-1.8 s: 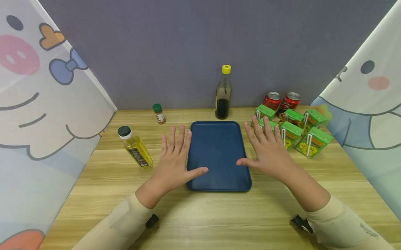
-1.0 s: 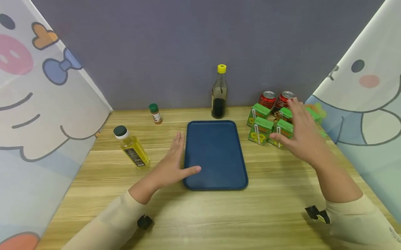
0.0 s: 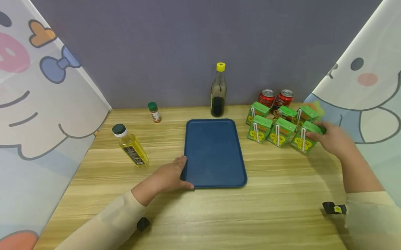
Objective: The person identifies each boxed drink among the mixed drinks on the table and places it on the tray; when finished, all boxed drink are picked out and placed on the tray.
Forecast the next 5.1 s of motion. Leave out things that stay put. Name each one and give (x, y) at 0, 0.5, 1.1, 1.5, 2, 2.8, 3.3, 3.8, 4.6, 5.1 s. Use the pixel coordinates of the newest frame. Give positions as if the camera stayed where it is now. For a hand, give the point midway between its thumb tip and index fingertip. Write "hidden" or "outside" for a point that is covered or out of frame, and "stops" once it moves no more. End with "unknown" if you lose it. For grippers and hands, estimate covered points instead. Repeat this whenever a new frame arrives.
green lemon drink carton: (306, 138) (313, 103) (245, 101) (210, 114) (197, 122) stops
green lemon drink carton: (260, 129) (260, 129) (260, 129) (260, 129) (260, 129) (260, 129) (260, 129) (256, 129) (223, 119) (223, 121)
right hand: (317, 125) (322, 91) (248, 89) (208, 104) (194, 113) (218, 105) (257, 116) (257, 118) (223, 111) (221, 112)

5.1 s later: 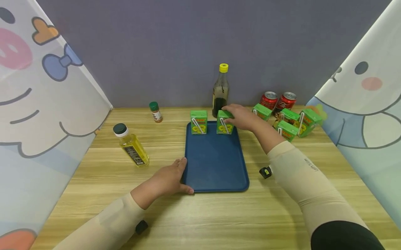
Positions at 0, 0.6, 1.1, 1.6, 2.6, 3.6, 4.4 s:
green lemon drink carton: (261, 112) (261, 112) (257, 117) (248, 96) (200, 142) stops
right hand: (223, 114) (256, 101) (262, 105) (250, 84) (195, 135) (224, 112) (293, 127)

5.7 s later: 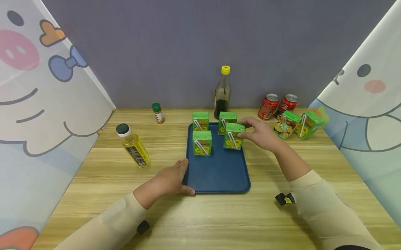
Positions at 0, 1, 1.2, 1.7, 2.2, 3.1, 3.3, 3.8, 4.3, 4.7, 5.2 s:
green carton with orange fruit picture: (287, 125) (287, 125) (287, 125) (287, 125) (288, 125) (278, 109) (268, 108) (228, 134) (209, 163) (204, 169) (203, 169)
right hand: (239, 128) (252, 115) (278, 99) (299, 106) (297, 119) (285, 105) (274, 105) (231, 131) (210, 162) (205, 169) (208, 157)

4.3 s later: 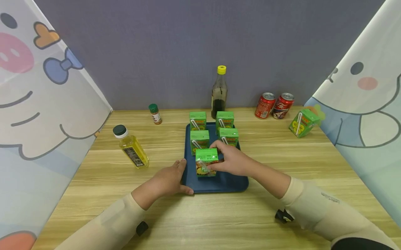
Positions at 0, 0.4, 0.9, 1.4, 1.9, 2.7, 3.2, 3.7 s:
green carton with orange fruit picture: (207, 162) (202, 168) stops
green lemon drink carton: (304, 123) (304, 123) (304, 123) (304, 123) (304, 123) (305, 123) (300, 116) (275, 111)
right hand: (208, 162) (203, 169) (206, 157) (268, 95) (320, 92) (316, 118) (308, 111) (285, 105)

